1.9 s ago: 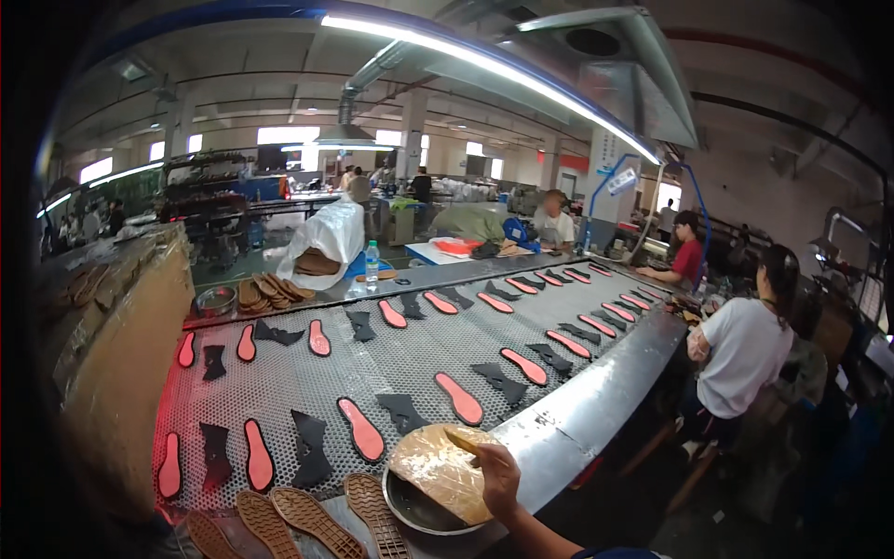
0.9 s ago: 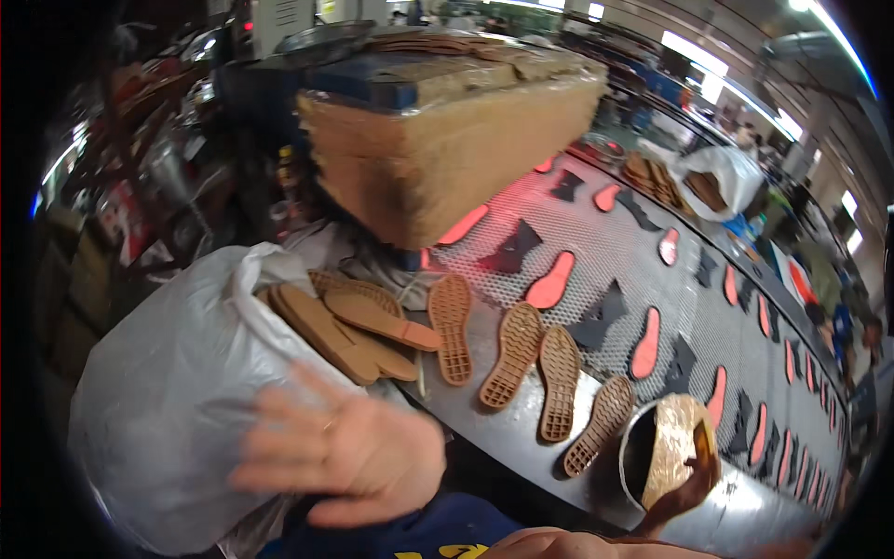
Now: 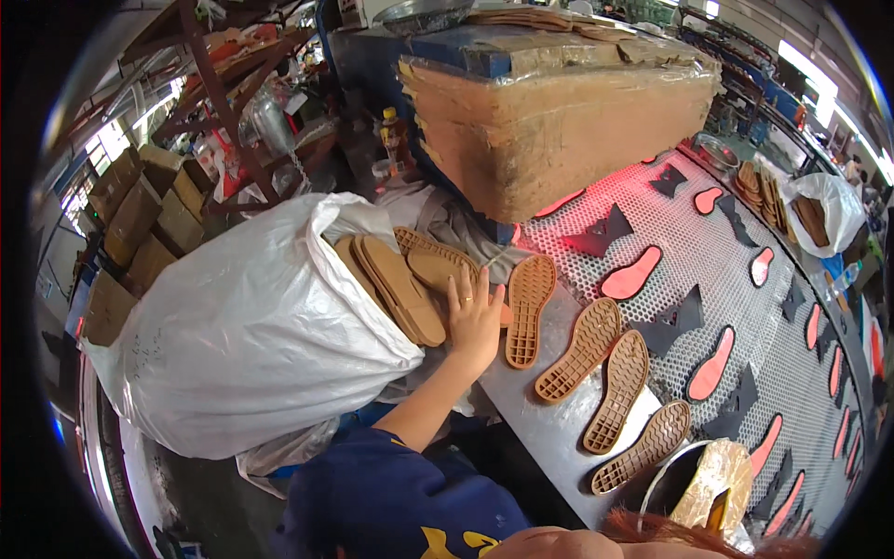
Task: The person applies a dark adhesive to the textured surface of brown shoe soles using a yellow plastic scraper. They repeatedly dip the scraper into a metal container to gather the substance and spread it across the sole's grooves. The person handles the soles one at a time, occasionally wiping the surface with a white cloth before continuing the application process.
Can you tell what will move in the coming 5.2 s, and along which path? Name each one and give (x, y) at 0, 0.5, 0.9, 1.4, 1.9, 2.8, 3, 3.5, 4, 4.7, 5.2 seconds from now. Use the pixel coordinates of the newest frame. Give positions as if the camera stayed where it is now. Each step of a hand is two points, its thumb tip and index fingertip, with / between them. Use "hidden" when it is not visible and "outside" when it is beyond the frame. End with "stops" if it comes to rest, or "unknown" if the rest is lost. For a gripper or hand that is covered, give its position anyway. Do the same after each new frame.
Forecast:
yellow plastic scraper brush: (718, 511) (701, 514) (677, 506) (669, 493) (681, 502) (705, 476) (707, 480) (670, 483) (628, 495) stops
brown shoe sole: (450, 279) (498, 272) (612, 333) (641, 404) (616, 422) (625, 465) (626, 469) (626, 463) (633, 437) (639, 433) (641, 438)
left hand: (493, 313)/(501, 288) (492, 302)/(485, 269) (552, 352)/(561, 346) (578, 441)/(604, 423) (542, 417)/(588, 411) (528, 513)/(605, 464) (524, 516)/(602, 472) (537, 517)/(607, 460) (572, 485)/(613, 423) (595, 417)/(638, 424) (602, 414)/(640, 427)
right hand: (723, 507)/(734, 493) (692, 538)/(708, 527) (675, 515)/(686, 508) (669, 503)/(678, 497) (692, 521)/(696, 512) (679, 519)/(694, 505) (678, 522)/(694, 508) (654, 523)/(670, 509) (607, 526)/(631, 514) (612, 540)/(630, 522) (649, 528)/(643, 518)

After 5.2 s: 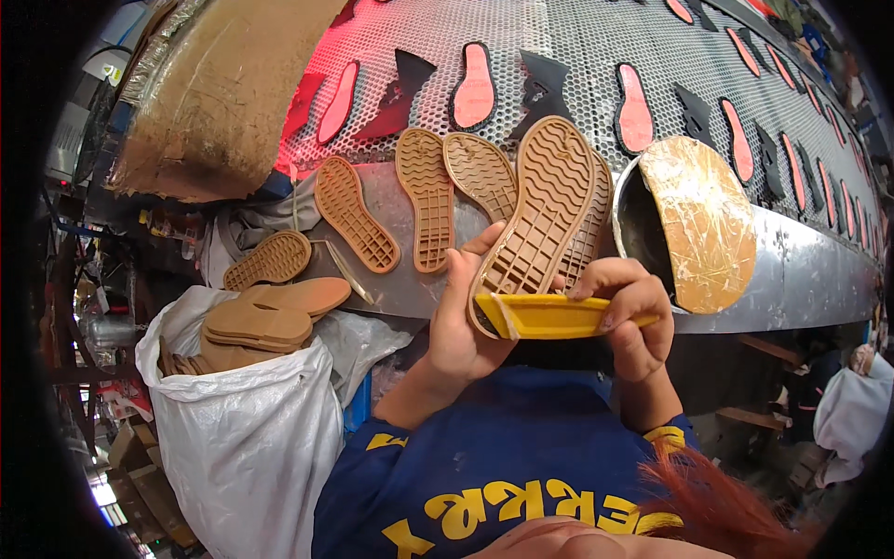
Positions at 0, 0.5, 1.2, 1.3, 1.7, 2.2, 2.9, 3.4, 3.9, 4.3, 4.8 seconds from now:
yellow plastic scraper brush: (556, 317) (549, 302) (691, 221) (678, 228) (641, 253) (637, 278) (502, 325) (477, 337) (449, 369) (436, 372) (540, 245)
brown shoe sole: (536, 226) (554, 233) (538, 226) (462, 235) (436, 286) (465, 297) (480, 307) (482, 288) (495, 305) (499, 305) (430, 254)
left hand: (448, 252)/(509, 223) (477, 248)/(530, 229) (481, 292)/(521, 217) (477, 327)/(495, 206) (498, 320)/(454, 214) (510, 323)/(507, 250) (422, 273)/(486, 229) (503, 281)/(457, 214) (477, 289)/(502, 253) (448, 271)/(491, 250) (396, 244)/(476, 218)
right hand: (619, 333)/(605, 321) (614, 290)/(601, 287) (748, 268)/(730, 259) (719, 263)/(711, 251) (656, 268)/(654, 262) (696, 350)/(673, 301) (518, 416)/(537, 355) (492, 443)/(504, 378) (497, 485)/(487, 409) (481, 470)/(476, 411) (568, 291)/(578, 278)

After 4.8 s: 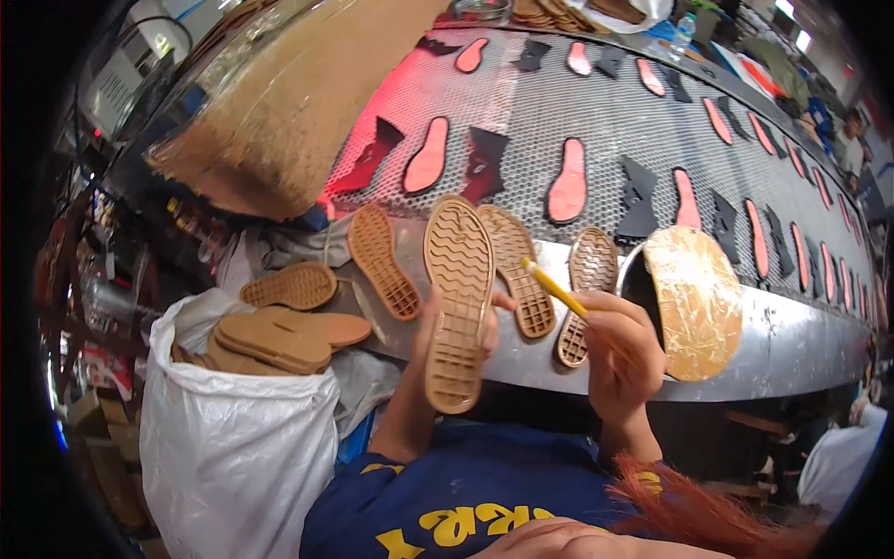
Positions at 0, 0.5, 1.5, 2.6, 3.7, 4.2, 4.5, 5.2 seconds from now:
yellow plastic scraper brush: (562, 295) (464, 392) (593, 345) (639, 312) (696, 308) (699, 314) (704, 318) (666, 325)
brown shoe sole: (458, 302) (479, 319) (480, 340) (383, 276) stops
brown shoe sole: (288, 286) (288, 286) (288, 286) (288, 286) (288, 286) (279, 296) (274, 304) (286, 307)
brown shoe sole: (274, 340) (274, 340) (274, 340) (274, 340) (274, 340) (274, 340) (274, 340) (293, 316)
left hand: (436, 288)/(500, 277) (441, 288)/(517, 291) (464, 311)/(513, 312) (403, 287)/(358, 262) (347, 282)/(328, 278) (346, 287)/(316, 278) (327, 301)/(304, 296) (244, 332)/(204, 327)
right hand: (578, 330)/(588, 317) (516, 380)/(500, 374) (632, 391)/(638, 367) (676, 332)/(679, 318) (719, 329)/(719, 325) (720, 330)/(723, 323) (731, 330)/(731, 325) (683, 348)/(691, 336)

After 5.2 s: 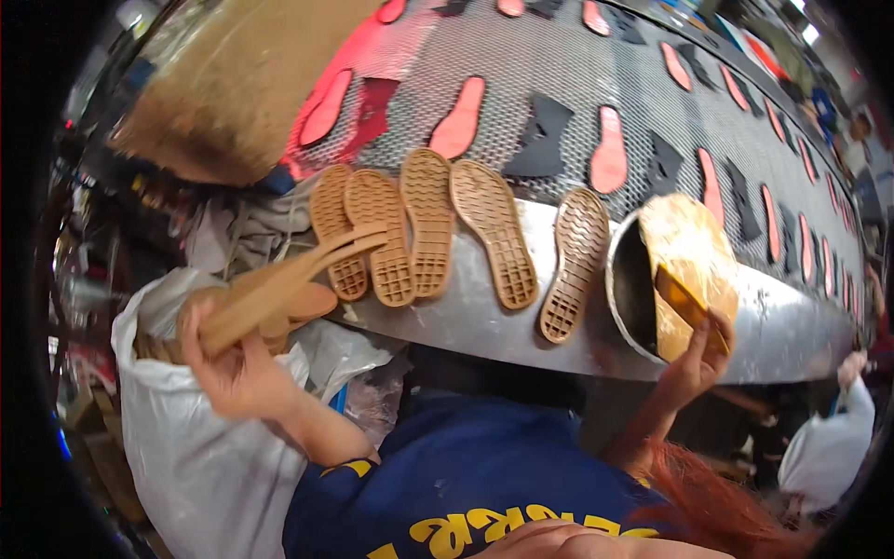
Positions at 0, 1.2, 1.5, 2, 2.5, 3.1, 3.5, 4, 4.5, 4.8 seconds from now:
yellow plastic scraper brush: (687, 302) (654, 305) (656, 307) (668, 310) (677, 317) (718, 288) (695, 285) (703, 289) (675, 328) (675, 357)
brown shoe sole: (286, 277) (464, 266) (482, 272) (531, 239) (554, 308) (604, 324) (646, 333) (667, 331) (665, 324) (664, 312)
brown shoe sole: (293, 286) (465, 230) (500, 255) (547, 279) (564, 272) (582, 264) stops
left hand: (238, 310)/(192, 309) (479, 295)/(481, 259) (443, 261)/(502, 259) (539, 299)/(516, 245) (488, 314)/(558, 301) (548, 312)/(598, 309) (599, 329)/(633, 315) (643, 364)/(642, 317) (622, 320)/(645, 301) (601, 291)/(646, 280)
right hand: (702, 327)/(711, 316) (659, 310)/(665, 300) (660, 312)/(666, 303) (668, 316)/(674, 307) (692, 318)/(696, 310) (747, 314)/(741, 302) (700, 329)/(704, 305) (705, 336)/(711, 310) (685, 369)/(693, 345) (687, 394)/(694, 369)

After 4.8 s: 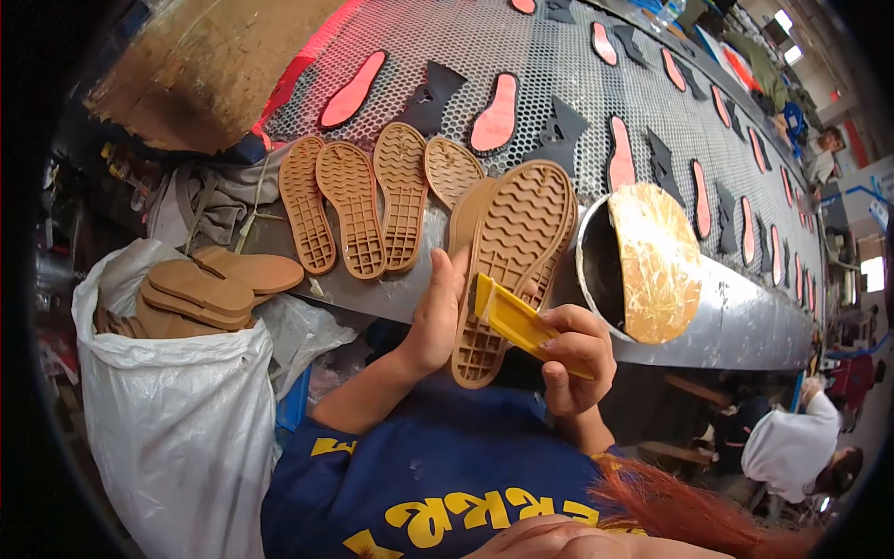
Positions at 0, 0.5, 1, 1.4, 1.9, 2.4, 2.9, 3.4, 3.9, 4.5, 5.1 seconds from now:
yellow plastic scraper brush: (520, 321) (508, 355) (512, 345) (507, 347) (497, 363) (512, 349) (515, 337) (626, 269) (598, 286) (562, 292) (495, 309)
brown shoe sole: (508, 271) (497, 255) (504, 262) (497, 261) (484, 264) (495, 278) (500, 287) (469, 243) (421, 272) (433, 296) (428, 301)
left hand: (426, 245)/(506, 240) (413, 221)/(506, 226) (416, 223)/(515, 231) (410, 224)/(505, 229) (412, 220)/(497, 231) (428, 221)/(510, 241) (444, 226)/(516, 241) (420, 234)/(482, 231) (447, 315)/(408, 219) (471, 357)/(449, 256) (483, 348)/(478, 270)
right hand: (533, 365)/(548, 338) (524, 402)/(540, 370) (548, 395)/(552, 363) (529, 395)/(541, 361) (536, 411)/(539, 377) (567, 346)/(557, 338) (565, 317)/(542, 310) (652, 285)/(650, 269) (615, 294)/(613, 284) (568, 341)/(582, 315) (481, 369)/(513, 333)

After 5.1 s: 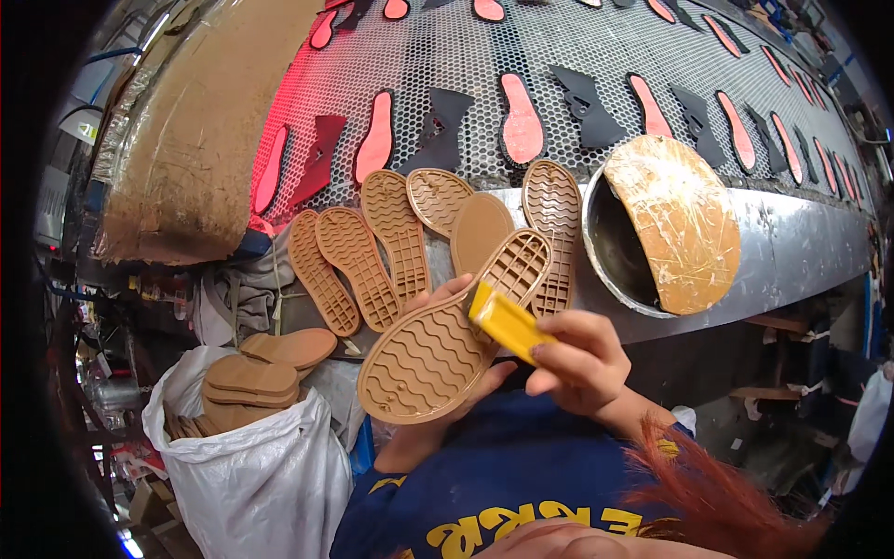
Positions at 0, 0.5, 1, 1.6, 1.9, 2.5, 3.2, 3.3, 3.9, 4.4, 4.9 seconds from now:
yellow plastic scraper brush: (513, 326) (453, 362) (441, 375) (444, 392) (507, 369) (447, 361) (462, 376) (489, 285) (503, 293) (545, 288) (591, 328)
brown shoe sole: (450, 335) (451, 324) (458, 327) (488, 335) (466, 330) (437, 325) (441, 331) (446, 337) (473, 342) (504, 345) (440, 322)
left hand: (516, 365)/(489, 290) (457, 331)/(440, 273) (507, 351)/(457, 281) (483, 319)/(498, 290) (485, 369)/(467, 284) (352, 311)/(447, 268) (365, 299)/(459, 279) (372, 302)/(466, 281) (411, 290)/(491, 276) (446, 286)/(523, 273) (360, 292)/(458, 262)
right hand: (516, 387)/(537, 344) (467, 430)/(482, 387) (458, 450)/(467, 410) (469, 462)/(489, 424) (514, 413)/(550, 394) (468, 367)/(452, 357) (496, 366)/(477, 367) (517, 308)/(500, 301) (528, 312)/(510, 305) (565, 303)/(555, 288) (633, 341)/(623, 324)

